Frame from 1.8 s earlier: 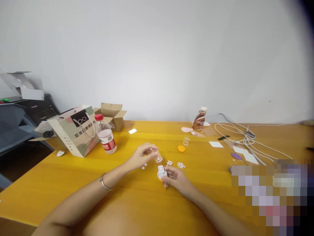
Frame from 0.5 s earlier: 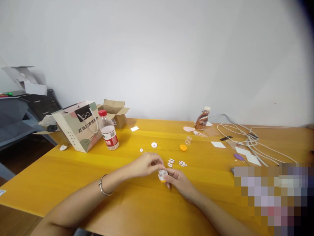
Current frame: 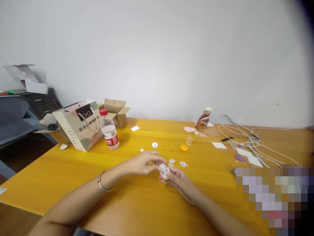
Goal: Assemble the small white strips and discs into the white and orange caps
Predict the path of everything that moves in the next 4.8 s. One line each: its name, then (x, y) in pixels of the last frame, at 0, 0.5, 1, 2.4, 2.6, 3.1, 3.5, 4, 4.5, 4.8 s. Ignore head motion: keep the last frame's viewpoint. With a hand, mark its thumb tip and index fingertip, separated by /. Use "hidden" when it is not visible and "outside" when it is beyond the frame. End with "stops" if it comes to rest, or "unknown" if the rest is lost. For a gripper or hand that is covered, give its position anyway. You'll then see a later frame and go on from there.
clear plastic lens-case cup: (163, 168) (163, 165) (164, 163) (166, 167) (166, 166) (166, 169) (166, 166) (167, 161) stops
white and orange cap with basket: (165, 175) (166, 171) (167, 168) (168, 170) (168, 172) (167, 175) (168, 172) (167, 169) (168, 169) (171, 169)
left hand: (162, 169)/(168, 165) (161, 168)/(169, 162) (165, 168)/(167, 163) (167, 164)/(165, 165) (164, 165)/(171, 162) (166, 166)/(169, 165) (164, 166)/(170, 162) (166, 161)/(172, 150) (168, 161)/(171, 155) (168, 164)/(175, 153)
right hand: (167, 172)/(161, 171) (166, 171)/(160, 166) (165, 170)/(160, 163) (167, 171)/(163, 162) (171, 168)/(164, 170) (170, 170)/(165, 172) (170, 171)/(164, 168) (171, 167)/(165, 161) (172, 167)/(166, 163) (174, 165)/(167, 166)

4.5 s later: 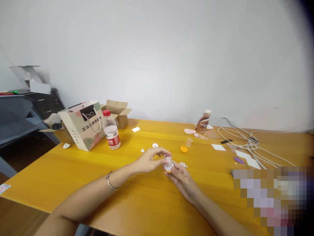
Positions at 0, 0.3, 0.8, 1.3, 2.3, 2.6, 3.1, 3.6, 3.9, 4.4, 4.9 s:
clear plastic lens-case cup: (168, 161) (170, 162) (164, 164) (165, 166) (166, 166) (166, 165) (166, 164) (169, 171) (169, 172) (191, 151) (206, 150)
white and orange cap with basket: (168, 169) (171, 169) (167, 171) (168, 172) (168, 173) (168, 171) (168, 169) (171, 176) (172, 178) (186, 154) (203, 153)
left hand: (168, 161)/(172, 155) (169, 164)/(175, 154) (167, 169)/(171, 157) (164, 167)/(172, 163) (166, 167)/(173, 159) (166, 168)/(172, 162) (167, 166)/(169, 160) (170, 169)/(169, 166) (169, 170)/(172, 168) (151, 155)/(154, 151) (143, 153)/(144, 152)
right hand: (172, 167)/(167, 163) (174, 165)/(168, 166) (171, 168)/(166, 167) (171, 167)/(166, 165) (172, 167)/(166, 166) (171, 167)/(166, 165) (172, 167)/(166, 163) (174, 169)/(169, 172) (174, 170)/(169, 170) (187, 153)/(186, 150) (200, 151)/(203, 150)

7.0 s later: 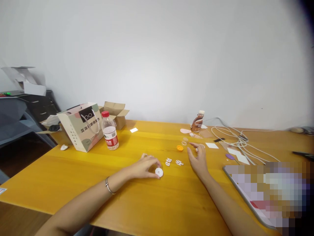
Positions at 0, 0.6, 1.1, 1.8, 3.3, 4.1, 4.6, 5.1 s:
left hand: (160, 178)/(161, 167) (153, 157)/(154, 159) (154, 156)/(153, 158) (160, 174)/(161, 174) (146, 165)/(146, 161) (159, 176)/(160, 177) (157, 175)/(160, 175) (162, 171)/(163, 171)
right hand: (189, 148)/(190, 144) (164, 174)/(164, 169) (161, 178)/(159, 170) (160, 177)/(161, 172) stops

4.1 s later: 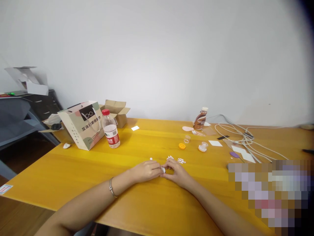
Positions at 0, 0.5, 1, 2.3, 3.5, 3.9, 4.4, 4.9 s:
white round cap: (163, 170) (162, 170) (163, 170) (163, 165) (163, 166) (162, 169) (164, 162) (167, 160)
orange round cap: (182, 146) (182, 146) (182, 146) (182, 146) (182, 146) (184, 146) (160, 149) (164, 158)
left hand: (161, 174)/(162, 175) (159, 173)/(162, 173) (163, 169)/(165, 169) (158, 159)/(160, 158) (165, 149)/(165, 150) (181, 151)/(185, 148) (159, 148)/(161, 145) (165, 162)/(167, 155)
right hand: (162, 174)/(162, 170) (161, 174)/(162, 170) (161, 174)/(161, 168) (163, 167)/(162, 157) (164, 168)/(163, 160) (164, 174)/(161, 164) (165, 167)/(163, 158) (165, 164)/(165, 157)

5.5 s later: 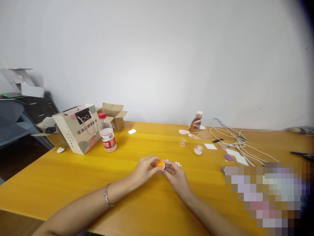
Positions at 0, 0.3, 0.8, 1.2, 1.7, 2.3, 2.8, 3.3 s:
white round cap: (163, 165) (163, 169) (157, 174) (160, 177) stops
orange round cap: (160, 164) (160, 167) (155, 171) (159, 174) stops
white lattice basket piece: (178, 164) (178, 164) (178, 164) (177, 164) (175, 160) (171, 159) (165, 161) (165, 162)
left hand: (163, 169)/(162, 162) (163, 172)/(163, 164) (157, 175)/(159, 170) (159, 180)/(162, 170) (163, 177)/(163, 166) (162, 164)/(162, 163) (165, 158)/(165, 158) (166, 158)/(165, 158)
right hand: (161, 170)/(161, 163) (162, 171)/(161, 164) (175, 160)/(176, 157) (177, 164)/(177, 163) (174, 160)/(177, 158) (171, 160)/(172, 159) (168, 162)/(166, 161) (168, 163)/(167, 162)

